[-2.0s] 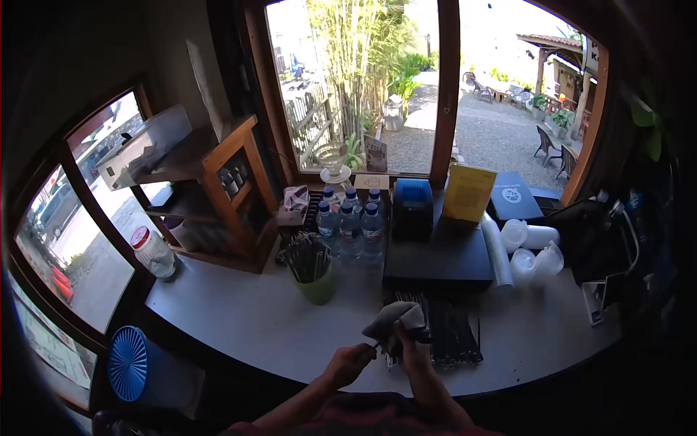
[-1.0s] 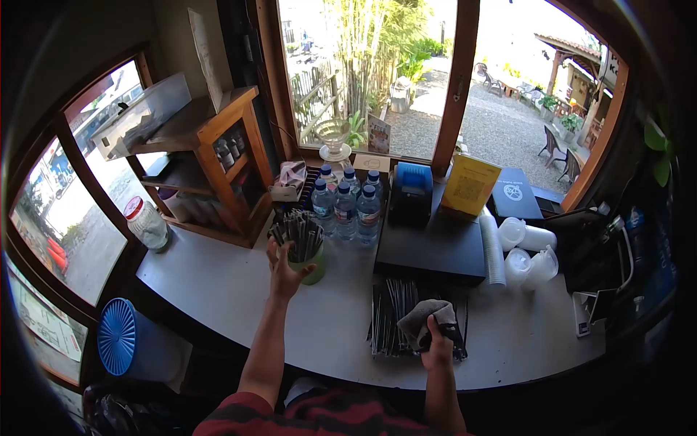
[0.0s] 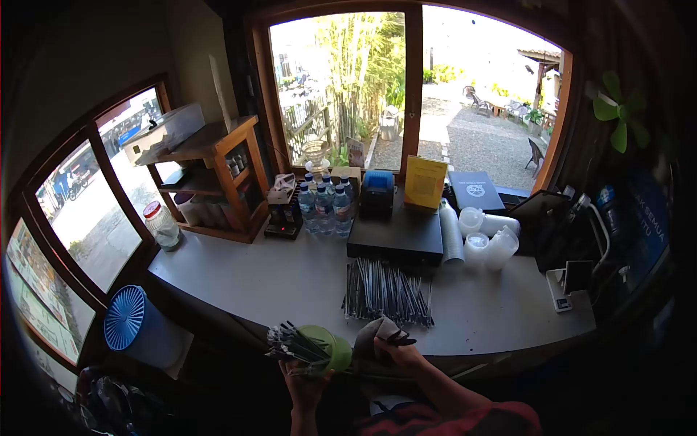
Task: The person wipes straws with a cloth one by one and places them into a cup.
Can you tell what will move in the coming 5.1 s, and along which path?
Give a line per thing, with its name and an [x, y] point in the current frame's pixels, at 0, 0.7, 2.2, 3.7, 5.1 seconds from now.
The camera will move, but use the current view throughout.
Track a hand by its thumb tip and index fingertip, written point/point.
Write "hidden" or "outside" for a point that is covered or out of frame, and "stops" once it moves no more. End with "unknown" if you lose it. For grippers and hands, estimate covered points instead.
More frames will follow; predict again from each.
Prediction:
gray cloth: [380, 337] [512, 297] [508, 278] [456, 287] [452, 294]
green cup of straws: [322, 351] [484, 290] [478, 279] stops
left hand: [338, 373]/[312, 354] [492, 303]/[487, 280] [424, 292]/[416, 284] [402, 296]/[396, 295] [435, 324]/[433, 325]
right hand: [376, 339]/[376, 338] [505, 297]/[502, 299] [505, 278]/[502, 276] [458, 289]/[458, 288] [458, 291]/[457, 288]

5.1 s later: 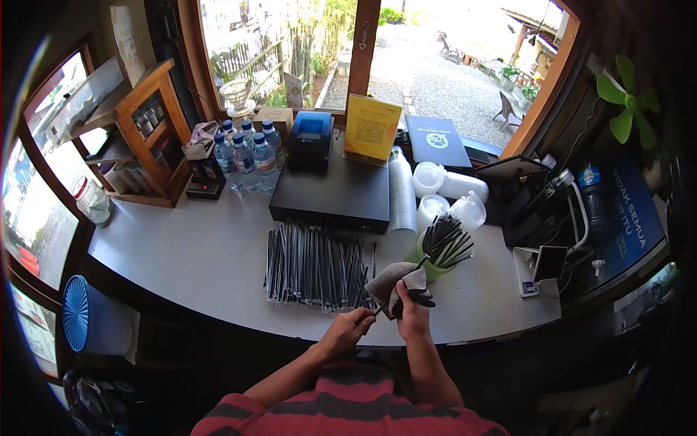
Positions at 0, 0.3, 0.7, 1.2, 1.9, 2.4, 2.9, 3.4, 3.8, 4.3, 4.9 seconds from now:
gray cloth: [396, 284] [395, 294] [434, 272] [472, 260] [504, 264] [479, 286] [498, 290] [480, 291] [466, 291] [417, 284] [426, 274]
black straw: [399, 287] [400, 290] [419, 292] [452, 283] [496, 275] [475, 269] [495, 222] hidden hidden hidden hidden
black straw: [374, 263] [374, 263] [374, 263] [374, 263] [374, 263] [374, 263] [374, 263] [374, 263] [372, 272] [418, 266] [408, 295]
left hand: [372, 321]/[371, 319] [374, 321]/[374, 318] [394, 316]/[392, 319] [429, 308]/[422, 306] [470, 305]/[468, 303] [464, 285]/[466, 278] [505, 220]/[494, 222] [395, 274]/[386, 268] [379, 293]/[370, 294] [413, 310]/[412, 305] [391, 326]/[389, 318]
right hand: [403, 282]/[403, 275] [402, 290]/[403, 284] [440, 271]/[433, 265] [471, 261]/[469, 257] [508, 262]/[500, 260] [475, 293]/[471, 291] [499, 281]/[490, 300] [478, 299]/[474, 295] [465, 296]/[461, 293] [413, 294]/[413, 283] [429, 273]/[427, 262]

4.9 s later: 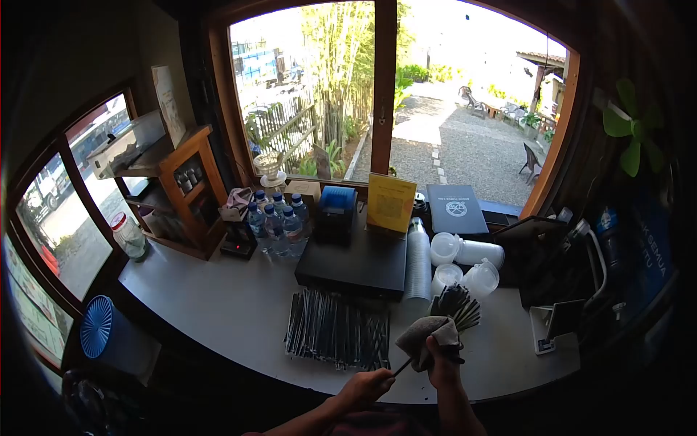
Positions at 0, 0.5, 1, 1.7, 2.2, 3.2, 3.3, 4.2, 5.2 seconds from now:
gray cloth: [428, 339] [430, 328] [415, 341] [457, 335] [478, 328] [437, 364] [439, 368] [450, 360] [433, 355]
black straw: [414, 358] [411, 353] [414, 333] [444, 344] [471, 333] [447, 290] [454, 288] hidden hidden
left hand: [392, 383]/[391, 377] [390, 378]/[389, 375] [406, 378]/[406, 377] [439, 380]/[439, 381] [457, 366]/[454, 367] [446, 287]/[447, 280] [462, 283]/[463, 276] [396, 348]/[387, 342] [423, 383]/[422, 378]
right hand: [429, 339]/[430, 328] [434, 328]/[432, 315] [417, 347]/[413, 340] [460, 333]/[455, 330] [485, 328]/[479, 317] [434, 365]/[431, 358] [435, 368]/[431, 363] [448, 360]/[442, 358] [436, 358]/[440, 346]

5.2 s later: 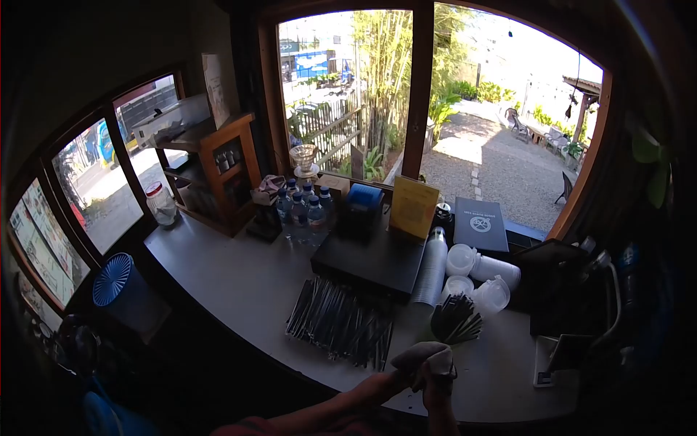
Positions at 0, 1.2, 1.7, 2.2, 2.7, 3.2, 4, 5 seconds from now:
gray cloth: [424, 361] [453, 364] [463, 374] [481, 364] [472, 371] [473, 369] [482, 365] [479, 370]
black straw: [419, 372] [434, 343] [462, 357] [481, 357] [472, 360] [482, 355] [485, 355] [478, 346]
left hand: [407, 388]/[408, 382] [430, 359]/[432, 359] [459, 372]/[452, 373] [473, 371]/[467, 370] [466, 374]/[461, 371] [456, 383]/[459, 384] [457, 390]/[457, 389] [449, 394]/[446, 384]
right hand: [425, 363]/[433, 353] [456, 368]/[447, 362] [472, 378]/[450, 380] [505, 367]/[472, 365] [482, 375]/[465, 376] [483, 366]/[476, 368] [488, 364]/[480, 365] [483, 368]/[474, 367]

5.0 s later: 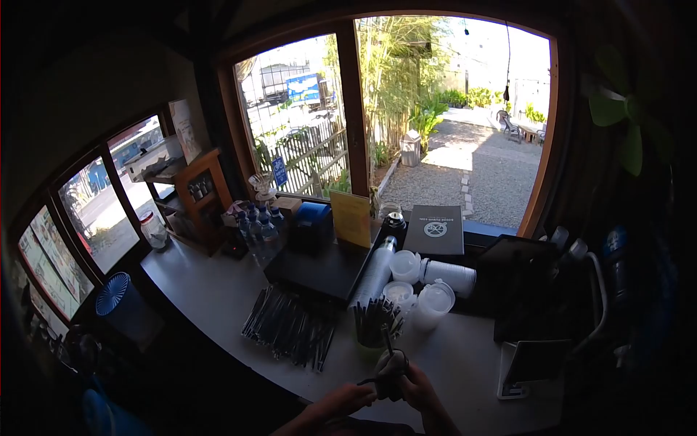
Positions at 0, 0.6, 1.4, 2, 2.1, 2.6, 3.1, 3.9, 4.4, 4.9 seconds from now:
gray cloth: [390, 375] [368, 389] [384, 386] [384, 384] [382, 384] [397, 372] [389, 383] [369, 353] [355, 363] [352, 352]
black straw: [389, 350] [357, 366] [348, 306] [375, 316] hidden hidden hidden hidden hidden hidden
black straw: hidden hidden hidden hidden hidden hidden [323, 322] [365, 361] [367, 356] [365, 341]
left hand: [373, 398]/[375, 388] [363, 366]/[370, 365] [331, 299]/[331, 284] [381, 330]/[381, 317] [381, 332]/[374, 314] [327, 367]/[323, 359] [314, 355]/[312, 346] [345, 387]/[349, 382] [349, 383]/[352, 380] [345, 371]/[348, 369]
right hand: [394, 373]/[384, 371] [372, 386]/[363, 389] [385, 381]/[377, 384] [387, 378]/[380, 384] [385, 376]/[377, 381] [408, 365]/[393, 370] [398, 379]/[382, 383] [375, 353]/[370, 349] [356, 366]/[356, 359] [353, 355]/[348, 355]

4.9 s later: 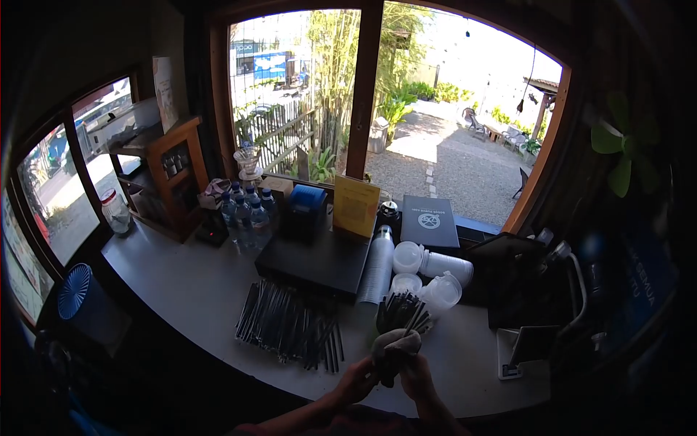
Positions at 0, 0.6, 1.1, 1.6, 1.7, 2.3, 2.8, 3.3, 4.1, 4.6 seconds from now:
gray cloth: [394, 352] [373, 372] [373, 365] [382, 376] [380, 378] [395, 369] [390, 365] [387, 357] [418, 346] [405, 360]
black straw: [402, 339] [375, 348] [368, 346] [338, 294] [372, 294] [363, 317] [357, 330] stops
black straw: hidden hidden hidden hidden hidden hidden hidden [393, 345] [402, 356] [410, 349]
left hand: [382, 372]/[384, 370] [373, 352]/[378, 347] [369, 348]/[368, 346] [321, 293]/[326, 290] [365, 292]/[361, 288] [345, 335]/[337, 323] [332, 339]/[325, 335] [377, 376]/[378, 366] [377, 377]/[372, 375] [389, 375]/[386, 371]
right hand: [397, 355]/[389, 355] [376, 372]/[370, 363] [373, 363]/[367, 359] [380, 373]/[375, 375] [380, 376]/[375, 379] [399, 366]/[390, 368] [396, 363]/[387, 363] [387, 359]/[384, 352] [417, 344]/[414, 337] [401, 360]/[398, 349]

